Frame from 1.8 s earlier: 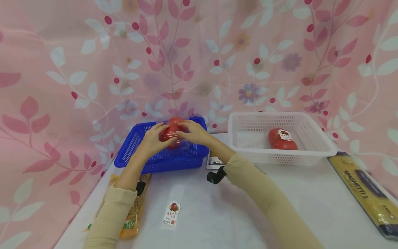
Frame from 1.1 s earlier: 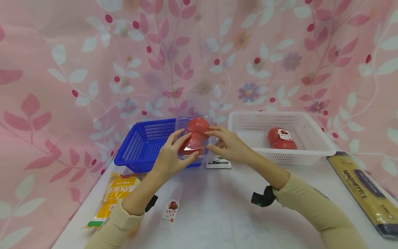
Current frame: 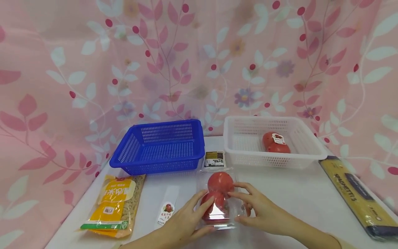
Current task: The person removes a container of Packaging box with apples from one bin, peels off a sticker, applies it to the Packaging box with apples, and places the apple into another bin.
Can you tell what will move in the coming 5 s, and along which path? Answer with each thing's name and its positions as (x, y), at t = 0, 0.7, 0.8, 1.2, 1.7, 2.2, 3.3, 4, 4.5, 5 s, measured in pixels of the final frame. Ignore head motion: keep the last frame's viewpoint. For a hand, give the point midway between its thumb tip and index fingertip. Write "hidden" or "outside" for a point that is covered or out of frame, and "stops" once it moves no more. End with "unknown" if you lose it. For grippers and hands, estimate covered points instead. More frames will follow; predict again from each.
white and red fruit sticker: (165, 214) (165, 214) (165, 214) (165, 214) (165, 214) (165, 214) (171, 192) (198, 177) (215, 185) (216, 194)
white sticker backing paper: (168, 206) (168, 206) (168, 206) (168, 206) (168, 206) (168, 206) (174, 186) (200, 172) (212, 178) (214, 186)
left hand: (214, 214) (212, 217) (211, 217) (186, 199) (166, 189) (173, 205) (174, 195) (201, 184) (221, 192) (216, 191)
right hand: (229, 209) (227, 212) (227, 212) (227, 212) (227, 212) (227, 212) (226, 212) (220, 193) (216, 186) (219, 190)

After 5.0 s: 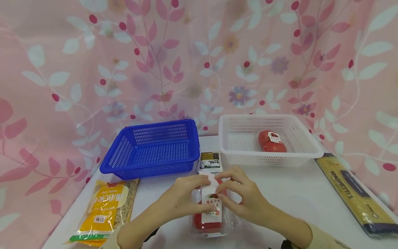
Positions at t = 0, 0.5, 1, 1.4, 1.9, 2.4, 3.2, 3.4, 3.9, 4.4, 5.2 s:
white and red fruit sticker: (213, 205) (207, 202) (211, 202) (216, 193) (213, 193) (212, 194) (212, 194) (212, 194) hidden hidden (212, 196)
white sticker backing paper: (210, 198) (183, 198) (172, 210) (171, 221) (167, 203) stops
left hand: (213, 197) (185, 194) (175, 201) (175, 211) (166, 220) (185, 203) (209, 216) (208, 217) (206, 218) (205, 220) (203, 219)
right hand: (216, 197) (215, 197) (217, 191) (219, 184) (214, 185) (210, 185) (209, 186) (209, 185) (204, 197) (203, 201) (217, 215)

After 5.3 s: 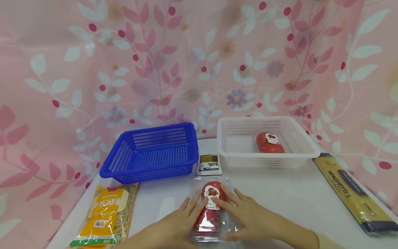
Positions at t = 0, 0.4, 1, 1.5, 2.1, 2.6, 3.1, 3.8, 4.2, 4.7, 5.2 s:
clear plastic box of red fruit: (210, 208) (211, 207) (216, 204) (219, 191) (227, 149) (234, 133) (238, 139) (241, 141) stops
white and red fruit sticker: (211, 198) (212, 197) (217, 192) (222, 178) (229, 137) (237, 120) (240, 127) (242, 132) (242, 135) stops
left hand: (205, 224) (207, 223) (214, 220) (221, 206) (229, 156) (237, 133) (241, 137) (242, 143) (243, 146) (239, 146) (237, 146)
right hand: (217, 219) (215, 221) (220, 215) (224, 200) (233, 155) (238, 135) (242, 138) (243, 143) (243, 145) (243, 143) (245, 140)

